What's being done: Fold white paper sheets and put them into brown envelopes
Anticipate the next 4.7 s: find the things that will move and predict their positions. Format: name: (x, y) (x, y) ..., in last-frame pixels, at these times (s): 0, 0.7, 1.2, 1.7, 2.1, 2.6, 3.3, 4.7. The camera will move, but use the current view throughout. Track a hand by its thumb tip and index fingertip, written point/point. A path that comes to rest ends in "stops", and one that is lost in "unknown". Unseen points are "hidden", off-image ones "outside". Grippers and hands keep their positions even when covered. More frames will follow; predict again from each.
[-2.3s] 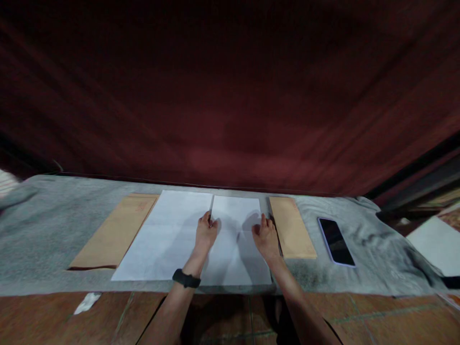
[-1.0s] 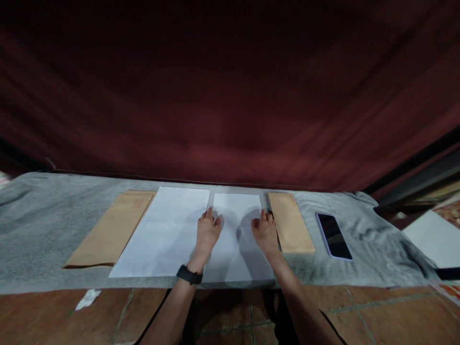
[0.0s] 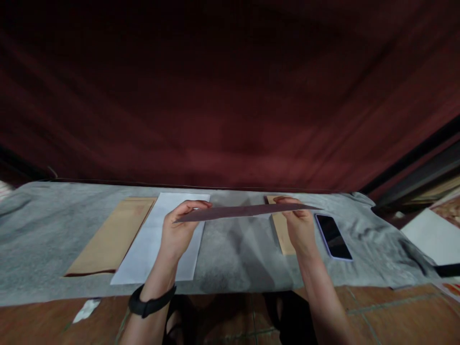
white paper sheet: (243, 211) (239, 227) (238, 231) (237, 232) (237, 231) (237, 232) stops
left hand: (207, 211)/(205, 211) (215, 219)/(215, 213) (216, 221)/(215, 210) (214, 221)/(213, 211) (247, 252)/(240, 233) (233, 252)/(226, 234) (233, 283)/(236, 261) (214, 282)/(224, 265)
right hand: (281, 208)/(280, 204) (264, 217)/(262, 219) (260, 226)/(258, 216) (238, 253)/(237, 233) (242, 255)/(238, 237) (249, 251)/(253, 233) (261, 260)/(261, 242) (261, 283)/(257, 261)

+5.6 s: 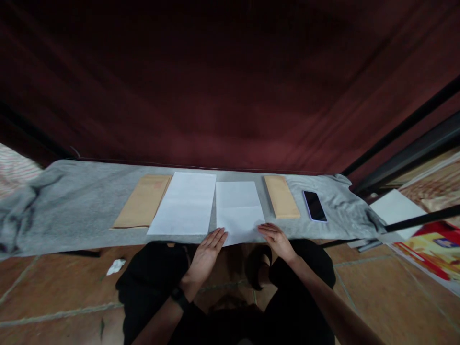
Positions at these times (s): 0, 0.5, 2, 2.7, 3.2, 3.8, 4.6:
left hand: (211, 249)/(227, 235) (216, 238)/(226, 235) (221, 213)/(219, 218) (221, 203)/(218, 206) (222, 201)/(217, 204) (223, 201)/(218, 203) (249, 211)/(246, 198)
right hand: (265, 234)/(256, 231) (266, 234)/(259, 233) (260, 215)/(260, 217) (259, 206)/(264, 200) (258, 208)/(261, 202) (246, 214)/(244, 204) (245, 215)/(241, 202)

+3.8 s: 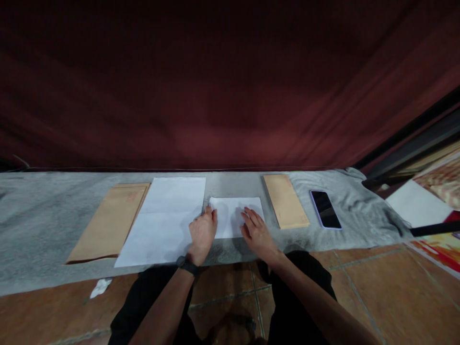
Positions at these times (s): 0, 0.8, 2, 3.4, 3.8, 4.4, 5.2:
left hand: (214, 213)/(208, 214) (247, 224)/(242, 207) (228, 224)/(228, 212) (228, 218)/(225, 201) (232, 228)/(235, 210) (227, 223)/(223, 208) (232, 219)/(235, 203)
right hand: (243, 227)/(240, 214) (242, 227)/(237, 211) (237, 217)/(236, 206) (250, 218)/(256, 203) (236, 227)/(238, 211) (250, 223)/(256, 209) (236, 215)/(237, 202)

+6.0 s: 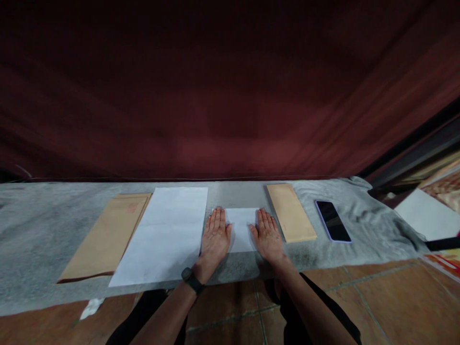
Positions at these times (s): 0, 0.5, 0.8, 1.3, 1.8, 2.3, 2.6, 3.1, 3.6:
left hand: (228, 227)/(223, 211) (232, 239)/(230, 219) (234, 257)/(236, 234) (234, 258)/(222, 233) (240, 268)/(238, 243) (238, 241)/(238, 221) (236, 235)/(237, 218) (228, 226)/(223, 211) (233, 226)/(232, 211)
right hand: (251, 227)/(259, 212) (249, 242)/(253, 222) (240, 258)/(244, 234) (257, 253)/(266, 231) (248, 263)/(252, 239) (244, 239)/(245, 220) (240, 234)/(241, 217) (250, 224)/(256, 211) (242, 225)/(245, 211)

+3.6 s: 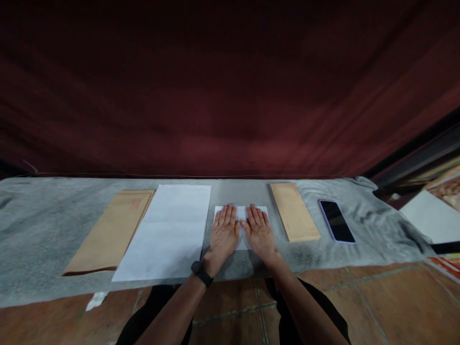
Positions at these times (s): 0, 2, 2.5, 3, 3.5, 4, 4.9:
right hand: (244, 223)/(248, 209) (270, 223)/(271, 213) (248, 233)/(248, 216) (242, 234)/(242, 218) (244, 241)/(239, 222) (252, 235)/(254, 218) (244, 229)/(243, 216)

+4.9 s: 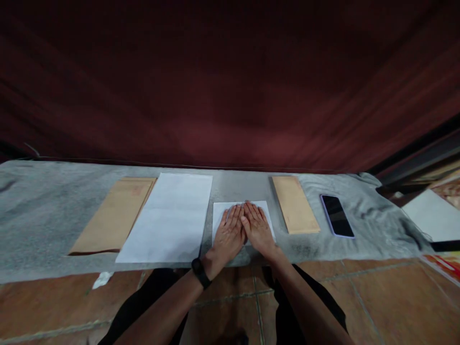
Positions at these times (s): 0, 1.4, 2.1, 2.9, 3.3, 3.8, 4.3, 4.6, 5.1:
white paper sheet: (242, 222) (241, 224) (242, 223) (245, 223) (248, 212) (249, 220) (244, 222) stops
left hand: (243, 228)/(245, 210) (241, 236)/(241, 217) (227, 232)/(226, 216) (237, 244)/(239, 225) (239, 234)/(249, 219) (229, 229)/(248, 220) (224, 238)/(241, 234) (225, 242)/(237, 238) (227, 245)/(234, 242)
right hand: (244, 219)/(243, 206) (247, 240)/(247, 221) (263, 232)/(269, 217) (264, 228)/(261, 230) (261, 226)/(260, 219) (276, 222)/(274, 213) (275, 244)/(261, 233) (275, 257)/(258, 240) (263, 243)/(254, 241)

